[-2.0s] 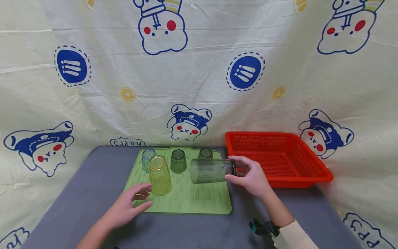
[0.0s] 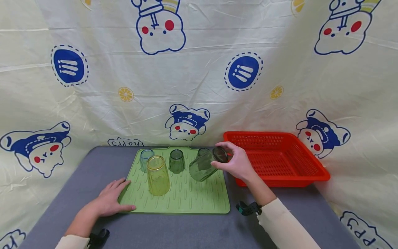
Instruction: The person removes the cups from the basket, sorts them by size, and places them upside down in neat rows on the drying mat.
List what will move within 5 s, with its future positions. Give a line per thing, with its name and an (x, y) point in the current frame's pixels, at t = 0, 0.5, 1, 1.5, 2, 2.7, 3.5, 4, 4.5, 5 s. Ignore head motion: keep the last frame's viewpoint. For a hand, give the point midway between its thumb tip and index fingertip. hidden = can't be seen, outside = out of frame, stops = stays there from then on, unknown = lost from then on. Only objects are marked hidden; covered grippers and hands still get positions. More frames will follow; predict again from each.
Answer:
tall dark green glass: (207, 165) (205, 167) (203, 170) (202, 173) (202, 174) stops
right hand: (221, 153) (215, 156) (211, 158) (207, 160) stops

